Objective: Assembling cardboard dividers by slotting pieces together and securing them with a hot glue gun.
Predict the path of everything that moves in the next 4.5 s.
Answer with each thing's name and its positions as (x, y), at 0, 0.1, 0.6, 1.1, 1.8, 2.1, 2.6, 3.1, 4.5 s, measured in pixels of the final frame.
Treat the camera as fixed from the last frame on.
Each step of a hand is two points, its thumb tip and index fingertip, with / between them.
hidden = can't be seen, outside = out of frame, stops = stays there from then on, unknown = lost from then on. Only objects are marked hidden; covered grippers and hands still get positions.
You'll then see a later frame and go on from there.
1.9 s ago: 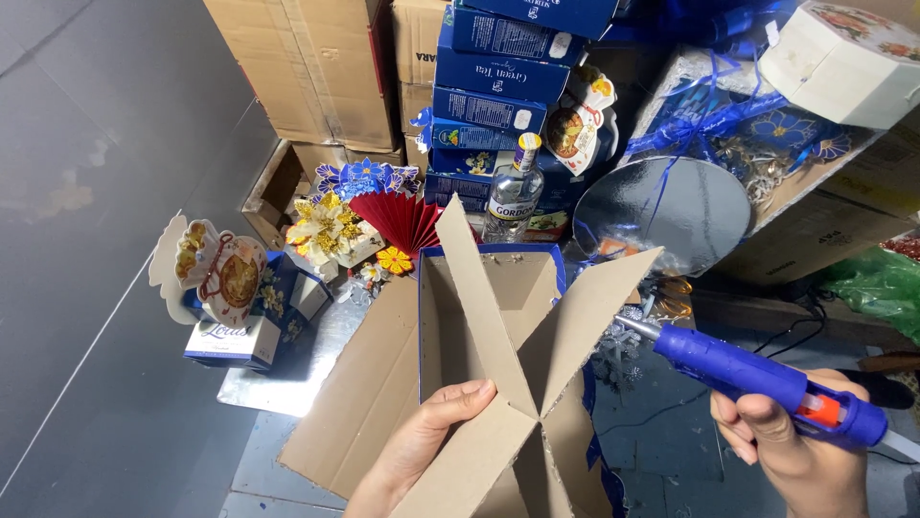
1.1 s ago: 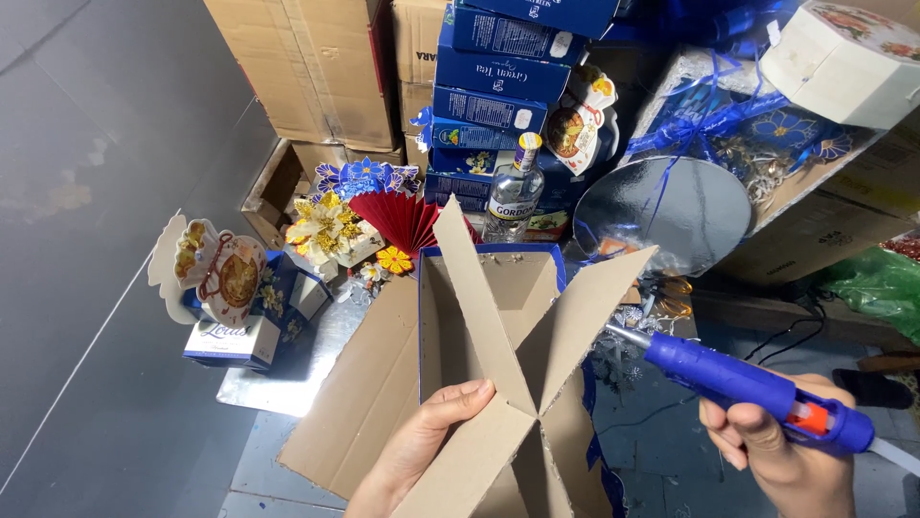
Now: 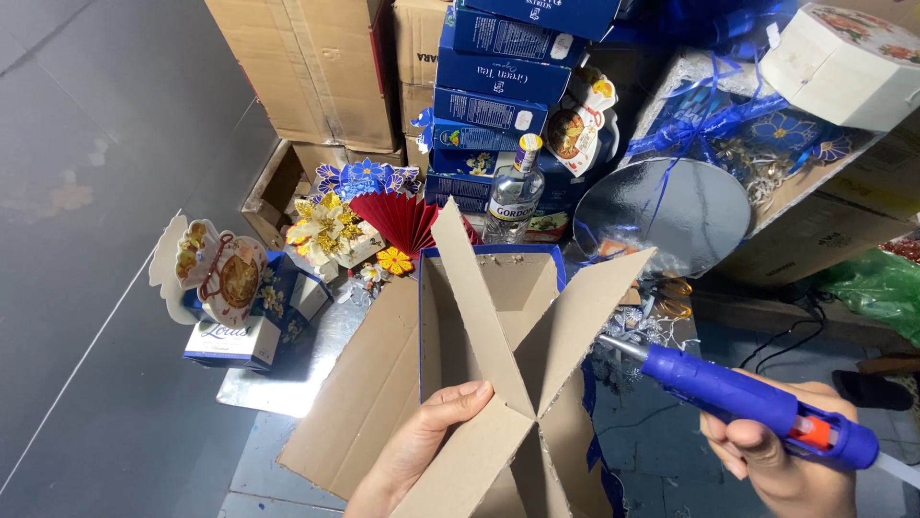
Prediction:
cross-shaped cardboard divider: (526, 410) (526, 410) (526, 417) (527, 422) (528, 431) (529, 433) (530, 437) stops
blue hot glue gun: (750, 403) (746, 403) (774, 387) (790, 385) (783, 386) (789, 388) (801, 387) (811, 384) (812, 387)
left hand: (491, 386)/(511, 395) (492, 386)/(512, 396) (492, 388)/(514, 401) (491, 389)/(508, 407) (493, 392)/(500, 408) (494, 394)/(495, 412) (495, 395)/(495, 414) stops
right hand: (722, 417)/(719, 437) (717, 417)/(721, 446) (744, 399)/(747, 432) (769, 403)/(768, 432) (758, 403)/(764, 435) (764, 412)/(771, 437) (782, 401)/(791, 438) (797, 394)/(749, 387) (819, 403)/(761, 419)

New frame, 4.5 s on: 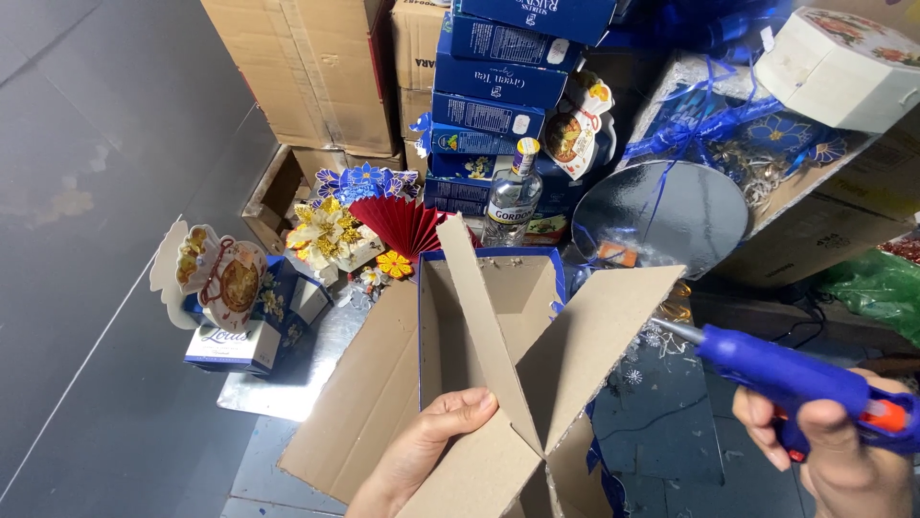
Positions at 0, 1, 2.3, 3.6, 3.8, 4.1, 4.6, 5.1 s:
cross-shaped cardboard divider: (533, 443) (533, 450) (534, 455) (474, 315) (480, 323) (458, 327) (501, 359) (504, 359)
blue hot glue gun: (811, 386) (825, 368) (835, 365) (680, 461) (643, 456) (696, 464) (641, 445) (636, 437)
left hand: (499, 397)/(492, 419) (498, 403)/(493, 421) (499, 403)/(491, 422) (420, 343)/(420, 326) (420, 345)/(420, 323) (421, 351)/(413, 317) (465, 365)/(468, 336) (458, 370)/(465, 336)
right hand: (817, 400)/(761, 418) (821, 386)/(777, 403) (842, 379)/(781, 395) (681, 436)/(609, 466) (631, 455)/(577, 470) (779, 478)/(651, 478) (625, 433)/(605, 430) (624, 452)/(598, 419)

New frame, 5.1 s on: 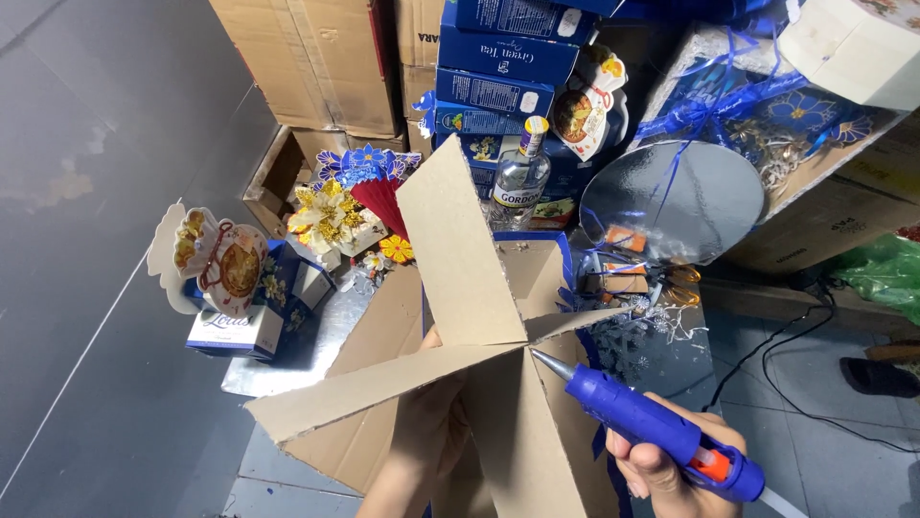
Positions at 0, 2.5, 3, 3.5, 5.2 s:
cross-shaped cardboard divider: (512, 345) (503, 342) (497, 336) (494, 334) (472, 326)
blue hot glue gun: (650, 427) (647, 438) (660, 450) (659, 444) (652, 455)
left hand: (465, 357)/(472, 322) (457, 357)/(460, 325) (455, 356)/(456, 322) (451, 354)/(454, 330) (435, 348)/(439, 325)
right hand: (638, 443)/(609, 408) (634, 441)/(612, 460) (645, 430)/(631, 466) (652, 421)/(618, 459) (610, 464)/(629, 488)

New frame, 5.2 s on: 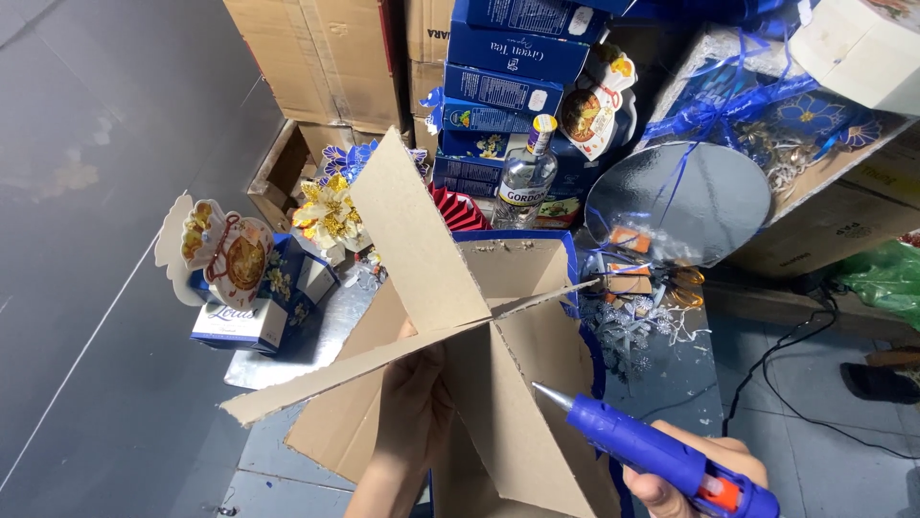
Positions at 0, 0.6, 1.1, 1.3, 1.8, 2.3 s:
cross-shaped cardboard divider: (479, 321) (479, 321) (488, 308) (497, 310) (508, 320) (503, 320)
left hand: (441, 342)/(446, 320) (444, 344)/(442, 338) (455, 316)/(456, 351) (470, 322)/(483, 352) (479, 333)/(492, 361) (475, 332)/(492, 362)
right hand: (615, 460)/(632, 485) (611, 462)/(634, 481) (646, 427)/(624, 483) (636, 423)/(604, 475) (637, 425)/(618, 477) (638, 430)/(622, 487)

